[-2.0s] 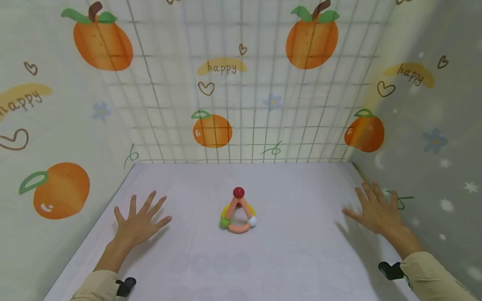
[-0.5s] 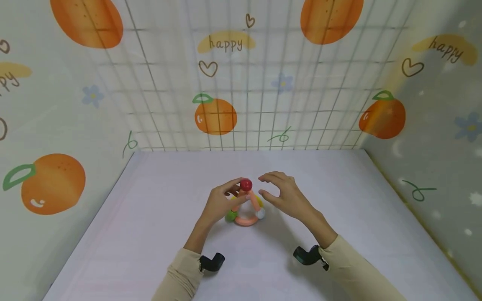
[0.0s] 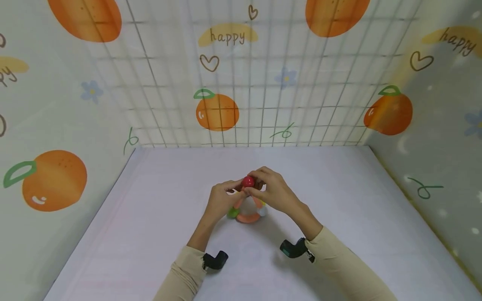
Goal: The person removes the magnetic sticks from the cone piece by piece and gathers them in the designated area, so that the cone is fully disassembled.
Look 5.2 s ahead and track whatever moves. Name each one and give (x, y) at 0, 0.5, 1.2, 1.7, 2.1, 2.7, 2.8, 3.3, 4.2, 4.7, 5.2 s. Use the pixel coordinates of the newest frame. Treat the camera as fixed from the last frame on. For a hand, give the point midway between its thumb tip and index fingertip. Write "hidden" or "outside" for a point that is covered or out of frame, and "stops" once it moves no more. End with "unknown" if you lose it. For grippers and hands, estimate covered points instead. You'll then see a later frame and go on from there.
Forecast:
red magnetic ball: (249, 181) (266, 172) (282, 183) (283, 188) stops
straight pink magnetic stick: (258, 201) (258, 201) (258, 201) (258, 201) (256, 199) (264, 198) (266, 198) (275, 201) (283, 211) (282, 212) hidden
right hand: (245, 186) (264, 174) (280, 185) (273, 184) (251, 191) (263, 193) (266, 194) (279, 197) (292, 214) (281, 207) (260, 208)

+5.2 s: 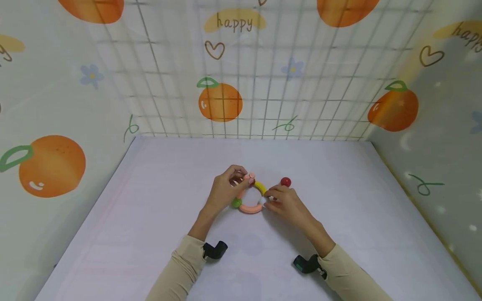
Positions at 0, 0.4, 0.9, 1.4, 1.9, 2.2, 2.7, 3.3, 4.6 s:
straight pink magnetic stick: (242, 191) (236, 187) (226, 189) (218, 188) (212, 195) (214, 197) (211, 191) stops
left hand: (248, 177) (239, 179) (227, 180) (215, 185) (206, 192) (207, 197) (212, 188) (241, 179) (250, 179)
right hand: (263, 201) (262, 201) (262, 201) (262, 201) (262, 201) (262, 201) (262, 201) (258, 183) (250, 179)

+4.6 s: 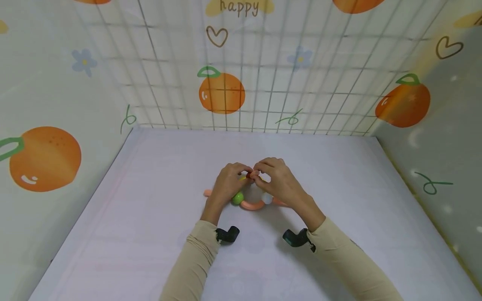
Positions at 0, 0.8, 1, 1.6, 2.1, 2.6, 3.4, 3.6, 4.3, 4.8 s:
straight pink magnetic stick: (255, 173) (255, 177) (255, 178) (254, 176) (252, 168) (289, 167) (290, 181) (289, 183) stops
right hand: (253, 176) (256, 179) (253, 180) (253, 178) (260, 171) (297, 168) (295, 180) (294, 181) (298, 184) (298, 186)

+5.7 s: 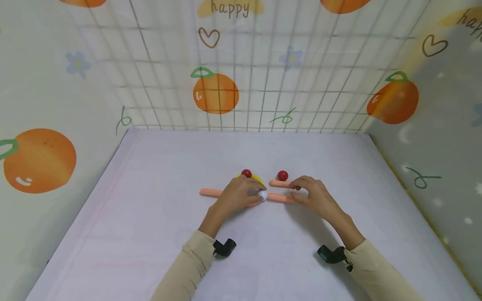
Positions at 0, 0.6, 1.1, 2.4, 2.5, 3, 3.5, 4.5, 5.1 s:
straight pink magnetic stick: (281, 198) (266, 202) (263, 201) (283, 185) stops
straight pink magnetic stick: (212, 192) (212, 192) (212, 192) (212, 192) (212, 192) (212, 192) (212, 192) (212, 192) (220, 217)
ring of curved magnetic sticks and balls: (248, 190) (233, 193) (230, 194) stops
left hand: (262, 194) (247, 198) (245, 198) (243, 196) (243, 196) (243, 197) (243, 196) (242, 194) (239, 185)
right hand: (288, 192) (272, 200) (268, 204) (290, 187) (290, 188) (287, 188) (287, 188) (287, 189) (285, 196)

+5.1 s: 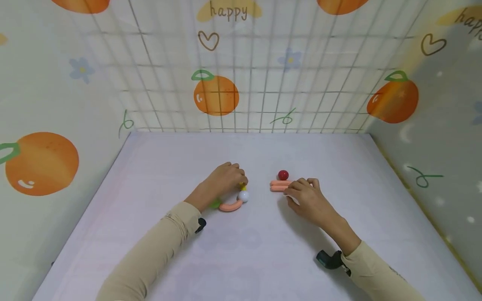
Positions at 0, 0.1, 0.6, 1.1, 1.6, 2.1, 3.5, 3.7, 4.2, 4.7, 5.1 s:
straight pink magnetic stick: (209, 214) (212, 216) (225, 228) (242, 224) (247, 210) (248, 207) (247, 208) (247, 204) (268, 191) (279, 191) (282, 191)
green magnetic ball: (215, 204) (216, 203) (233, 206) (236, 203) (232, 195) stops
ring of curved magnetic sticks and balls: (228, 195) (228, 194) (227, 194) (221, 198) (215, 197) (214, 200) (219, 200) stops
left hand: (240, 186) (238, 184) (224, 182) (209, 188) (198, 194) (204, 192) (231, 196) stops
right hand: (285, 196) (285, 198) (282, 204) (274, 210) (268, 205) (262, 203) (250, 208) (250, 205) (270, 193) (281, 193) (284, 191)

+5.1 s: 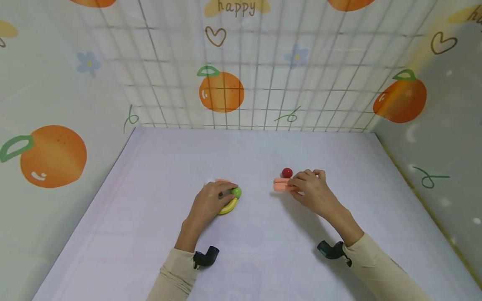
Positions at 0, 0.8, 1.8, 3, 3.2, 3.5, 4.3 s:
green magnetic ball: (236, 192) (236, 192) (236, 192) (240, 193) (241, 193) (243, 195) (266, 183)
right hand: (288, 189) (287, 190) (277, 193) (238, 194) (238, 195) (242, 196) (264, 186)

